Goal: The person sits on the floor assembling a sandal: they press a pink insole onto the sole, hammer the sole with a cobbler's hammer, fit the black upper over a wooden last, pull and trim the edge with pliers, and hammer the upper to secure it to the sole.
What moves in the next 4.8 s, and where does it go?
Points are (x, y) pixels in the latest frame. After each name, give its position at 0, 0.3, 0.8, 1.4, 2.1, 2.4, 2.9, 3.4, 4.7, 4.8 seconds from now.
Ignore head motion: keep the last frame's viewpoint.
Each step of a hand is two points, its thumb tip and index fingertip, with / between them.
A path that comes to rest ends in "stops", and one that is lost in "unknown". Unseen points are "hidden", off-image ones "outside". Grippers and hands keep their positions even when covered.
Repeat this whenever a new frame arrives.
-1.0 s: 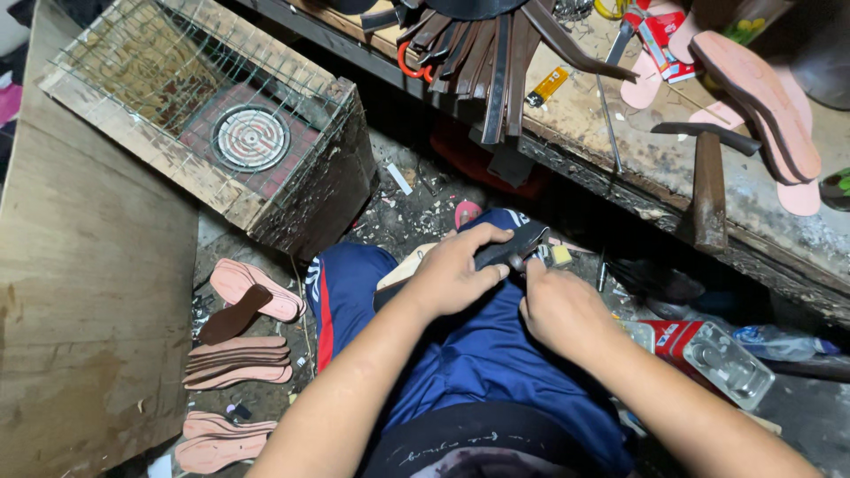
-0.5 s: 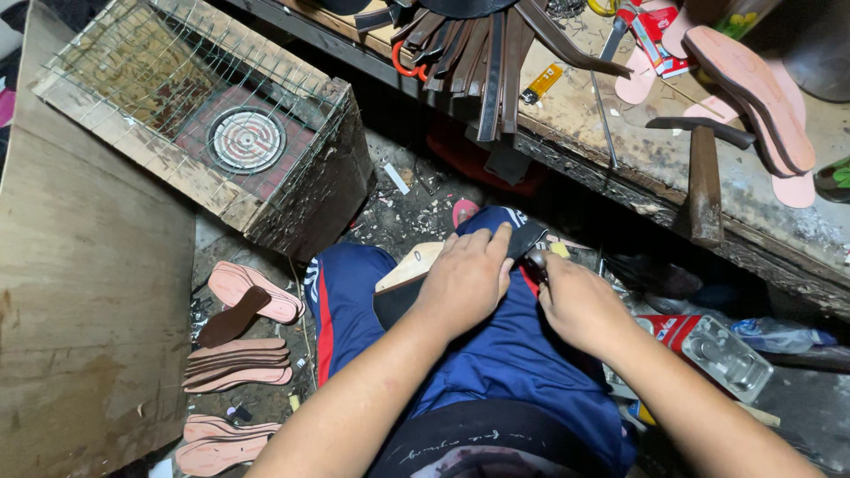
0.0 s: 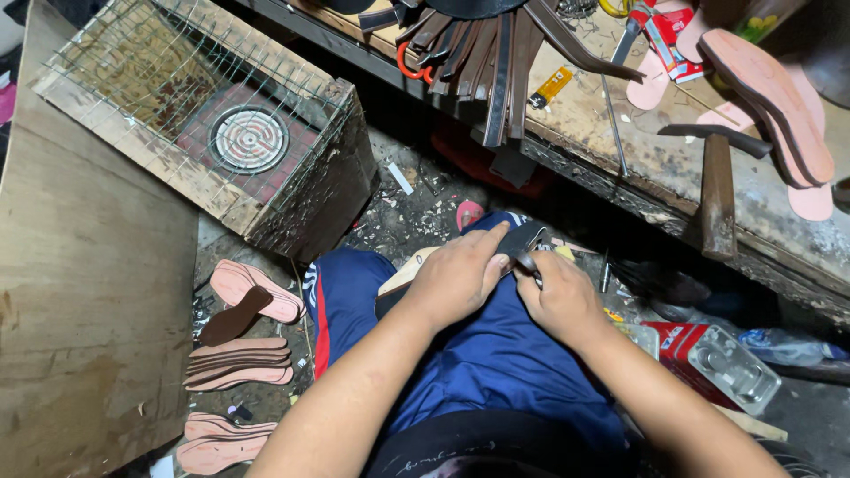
black sandal with pink insole on a wooden last: (452, 272) (449, 282) (452, 288) (450, 277) (454, 288) (451, 279) (454, 285) (454, 284) (464, 283) (464, 283)
metal pliers: (534, 276) (529, 296) (545, 285) (528, 285) (544, 284) (534, 286) (541, 282) (539, 284) (545, 298) (543, 290)
left hand: (503, 263)/(505, 225) (508, 273)/(513, 237) (514, 285)/(513, 242) (505, 267)/(510, 234) (516, 280)/(509, 245) (508, 265)/(508, 237) (520, 269)/(511, 247) (524, 267)/(515, 245) (536, 277)/(533, 252) (533, 270)/(529, 249)
right hand: (517, 281)/(527, 264) (519, 329)/(529, 294) (545, 307)/(552, 286) (520, 313)/(538, 287) (536, 297)/(551, 289) (528, 301)/(542, 286) (543, 293)/(554, 286) (537, 291)/(549, 282) (549, 320)/(563, 309) (545, 309)/(557, 298)

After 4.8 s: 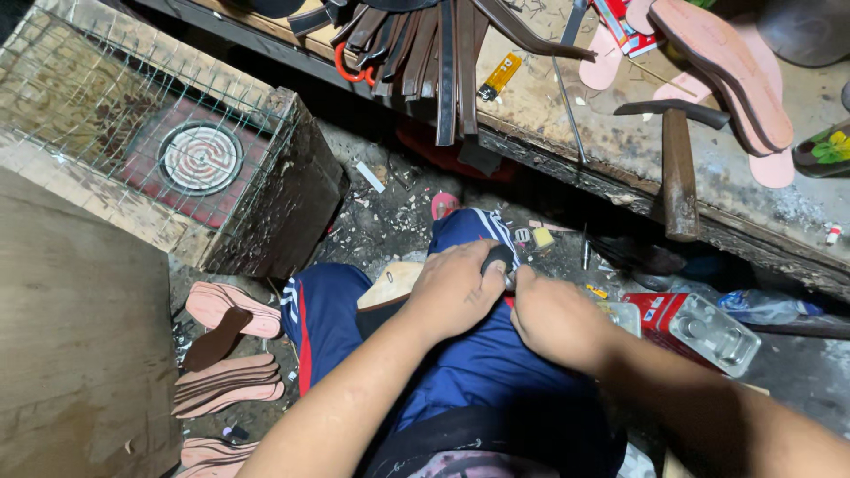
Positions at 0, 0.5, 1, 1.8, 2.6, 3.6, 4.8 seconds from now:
black sandal with pink insole on a wooden last: (432, 289) (432, 292) (434, 299) (430, 292) (429, 294) (420, 304) (420, 298)
metal pliers: (514, 285) (516, 293) (528, 302) (522, 284) (514, 295) (538, 378) hidden
cobbler's hammer with wooden handle: (677, 157) (677, 157) (677, 157) (677, 157) (677, 157) (682, 144) (456, 255)
left hand: (499, 269)/(495, 247) (502, 279)/(499, 252) (507, 291)/(502, 261) (490, 284)/(492, 254) (490, 283)/(491, 252) (416, 227)/(420, 210) (397, 198)/(434, 208)
right hand: (517, 304)/(530, 292) (529, 307)/(535, 300) (528, 318)/(543, 307) (515, 314)/(526, 304) (494, 332)/(518, 330) (665, 174)/(685, 177) (481, 278)/(499, 261)

